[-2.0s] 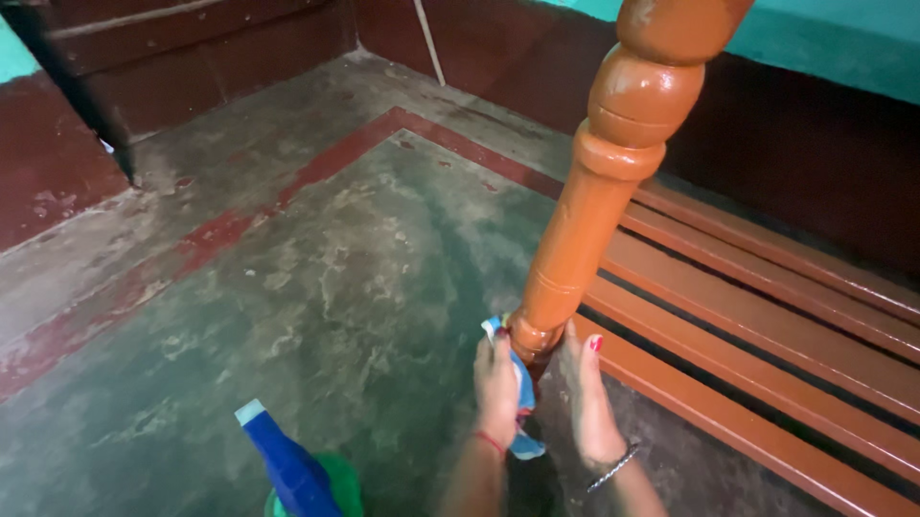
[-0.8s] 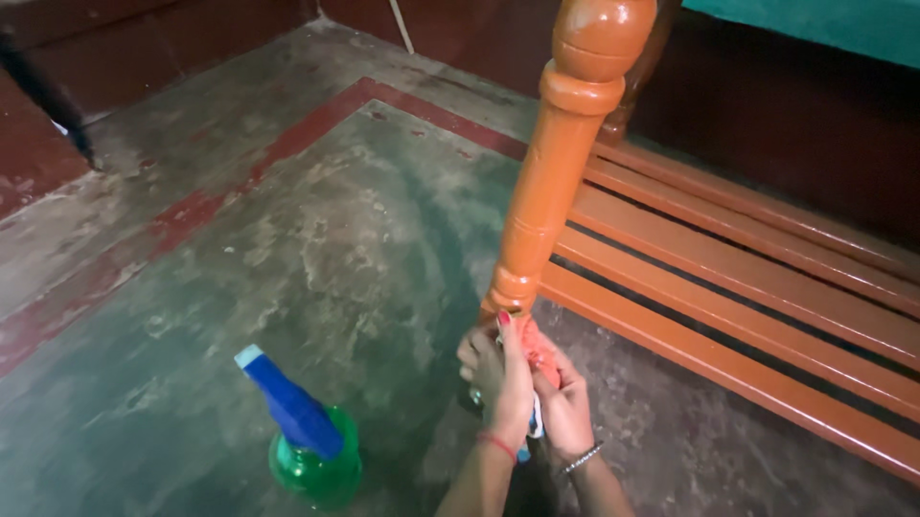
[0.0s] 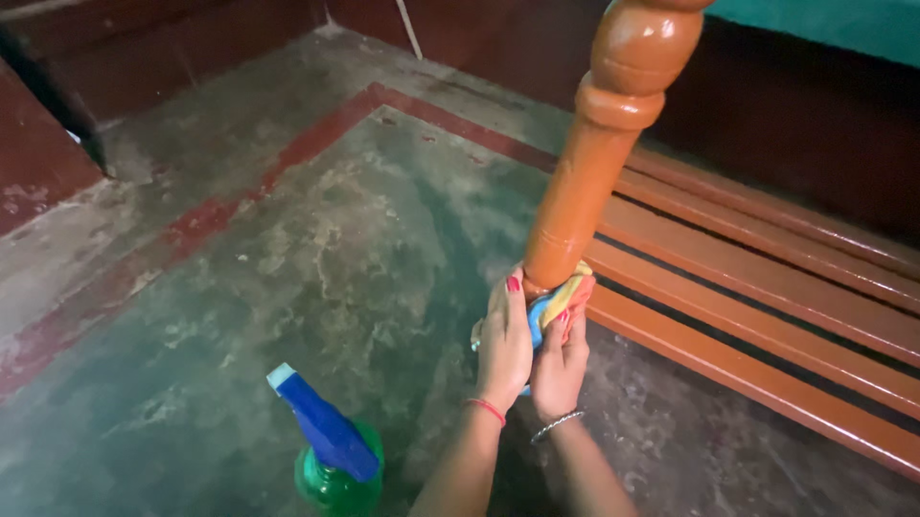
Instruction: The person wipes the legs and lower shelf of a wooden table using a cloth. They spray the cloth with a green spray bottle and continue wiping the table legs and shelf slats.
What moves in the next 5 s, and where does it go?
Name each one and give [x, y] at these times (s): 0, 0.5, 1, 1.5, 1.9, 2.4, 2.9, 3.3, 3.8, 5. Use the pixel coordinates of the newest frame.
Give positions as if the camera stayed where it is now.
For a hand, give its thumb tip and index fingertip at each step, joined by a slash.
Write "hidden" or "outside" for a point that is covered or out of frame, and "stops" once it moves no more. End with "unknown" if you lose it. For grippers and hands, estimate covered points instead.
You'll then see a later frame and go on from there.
multicolored cleaning cloth: [555, 306] [568, 351] [542, 369] [546, 348] [525, 389] [491, 378] [512, 330] [474, 322] [512, 352] [499, 332]
left hand: [511, 282]/[523, 265] [507, 282]/[523, 264] [513, 291]/[525, 268] [508, 281]/[527, 260] [522, 406]/[505, 358] [496, 373]/[465, 362] [522, 317]/[485, 316] [477, 316]/[463, 312] [543, 365]/[477, 337] [537, 313]/[494, 318]
right hand: [557, 317]/[565, 289] [593, 351]/[600, 337] [583, 323]/[548, 299] [534, 373]/[548, 346] [543, 394]/[522, 371] [577, 327]/[574, 319] [572, 318]/[560, 295] [565, 320]/[549, 288] [562, 334]/[551, 285] [553, 355]/[561, 278]

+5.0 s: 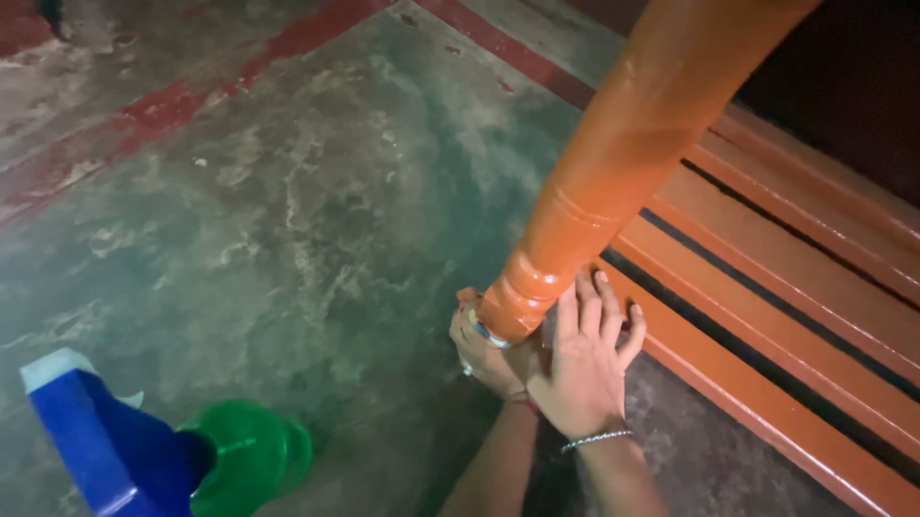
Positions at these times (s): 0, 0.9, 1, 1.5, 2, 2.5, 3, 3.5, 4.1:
multicolored cleaning cloth: [477, 316] [499, 364] [490, 364] [480, 329] [473, 333] [490, 341] [508, 346] [659, 313] outside
green spray bottle with blue nozzle: [190, 457] [190, 457] [190, 457] [190, 457] [190, 457] [190, 457] [190, 457] [190, 457] outside
left hand: [529, 302]/[474, 297] [521, 347]/[471, 299] [504, 353]/[465, 309] [531, 332]/[471, 300] [502, 341]/[518, 286] [514, 347]/[468, 308] [509, 381]/[479, 324] [659, 357]/[625, 218] outside
right hand: [539, 360]/[571, 269] [562, 370]/[568, 271] [564, 373]/[568, 272] [549, 355]/[567, 266] [542, 348]/[573, 265] [558, 364]/[571, 268] [534, 399]/[573, 298] [474, 374]/[460, 347] outside/[170, 385]

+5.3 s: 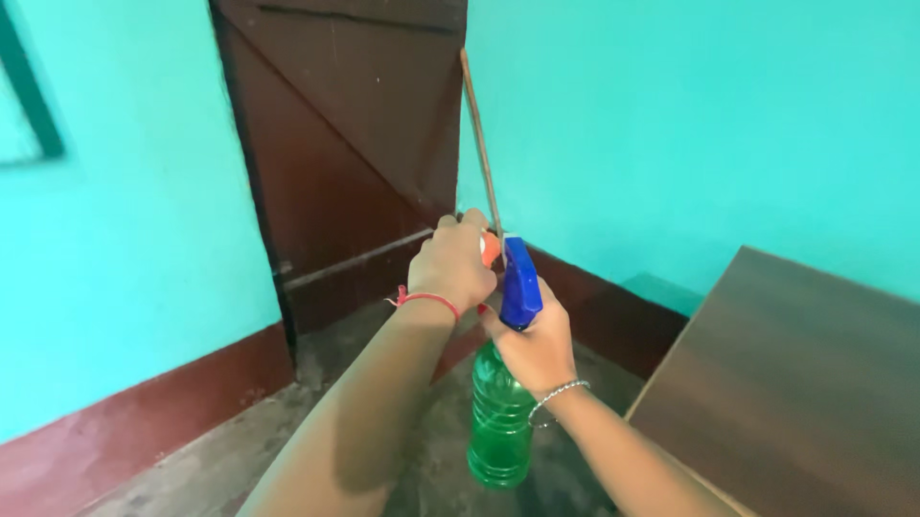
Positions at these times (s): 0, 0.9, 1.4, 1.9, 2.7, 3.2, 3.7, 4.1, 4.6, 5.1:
multicolored cleaning cloth: [489, 248] [514, 167] [527, 138] [532, 129] [537, 126] [562, 120] [594, 119] [631, 136] [664, 146] [777, 148]
green spray bottle with blue nozzle: [505, 388] [538, 286] [564, 247] [581, 231] [572, 218] [568, 200] [573, 187] [592, 190] [648, 187] [731, 218]
left hand: [483, 275]/[479, 233] [512, 160]/[522, 132] [495, 144]/[522, 113] [501, 137]/[528, 103] [513, 129]/[533, 106] [545, 117]/[563, 99] [582, 111]/[599, 99] [621, 129]/[635, 120] [660, 139]/[668, 136] [762, 154]/[792, 136]
right hand: [484, 312]/[498, 275] [524, 178]/[525, 170] [557, 126]/[563, 113] [575, 129]/[579, 111] [577, 130]/[585, 130] [580, 138]/[587, 134] [599, 145]/[610, 139] [636, 154]/[659, 147] [712, 150]/[734, 153] [819, 184]/[848, 188]

